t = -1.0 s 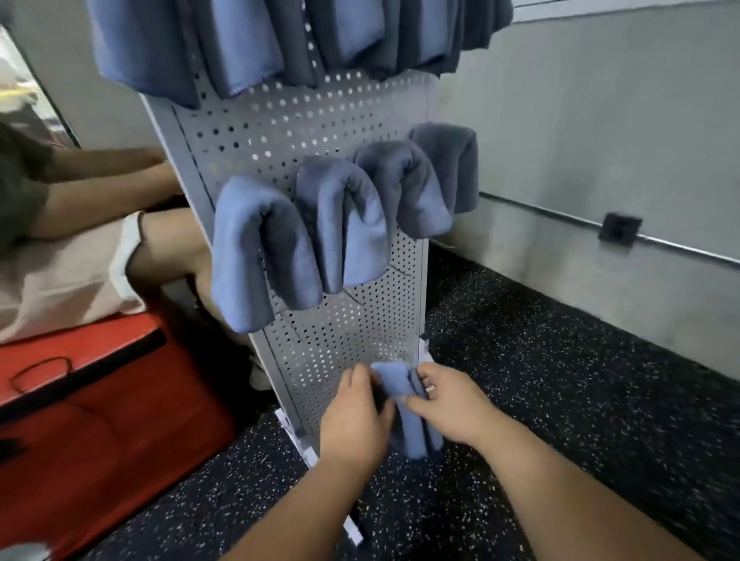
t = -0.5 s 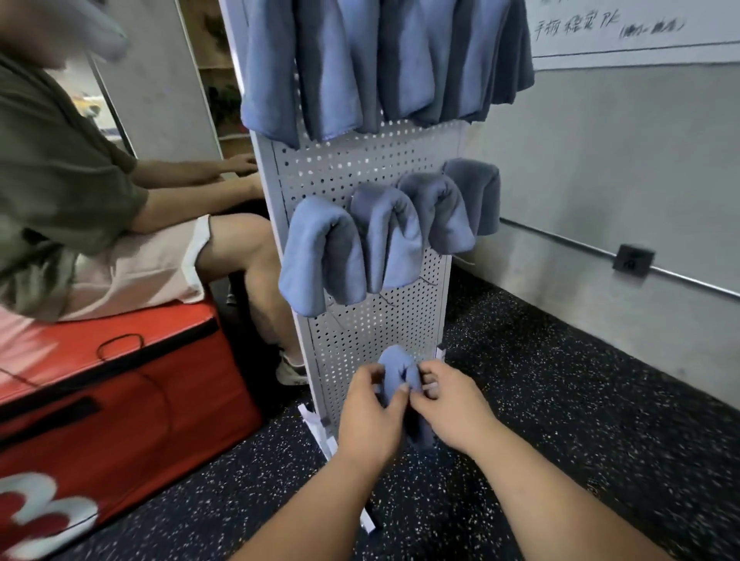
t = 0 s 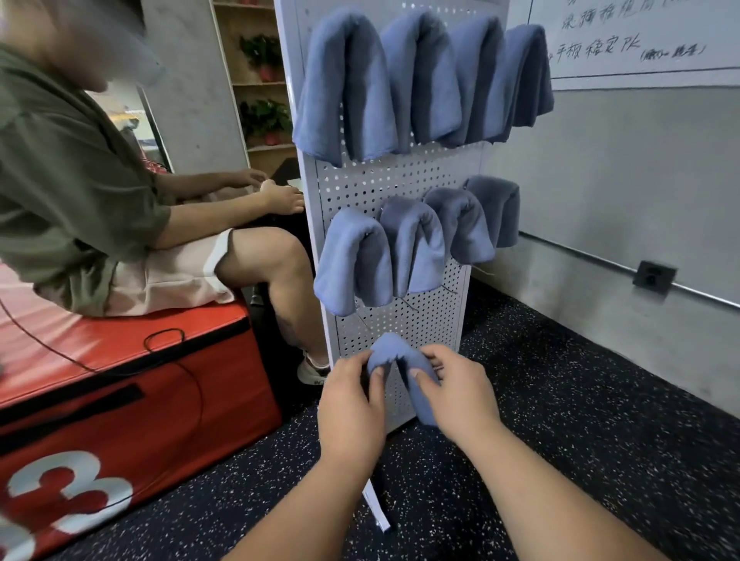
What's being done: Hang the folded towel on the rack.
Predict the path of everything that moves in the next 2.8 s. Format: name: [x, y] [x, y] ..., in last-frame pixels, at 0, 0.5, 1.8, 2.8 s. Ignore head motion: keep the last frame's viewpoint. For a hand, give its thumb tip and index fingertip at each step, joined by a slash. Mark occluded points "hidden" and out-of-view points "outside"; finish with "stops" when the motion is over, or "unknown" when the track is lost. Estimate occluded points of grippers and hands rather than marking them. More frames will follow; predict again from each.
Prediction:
folded blue towel: [399, 368] [375, 335] [360, 332] [343, 341]
left hand: [380, 364]/[376, 353] [353, 341]/[347, 327] [362, 348]/[349, 336] [392, 365]/[375, 352]
right hand: [416, 370]/[415, 357] [395, 338]/[392, 322] [375, 342]/[379, 338] [403, 381]/[419, 346]

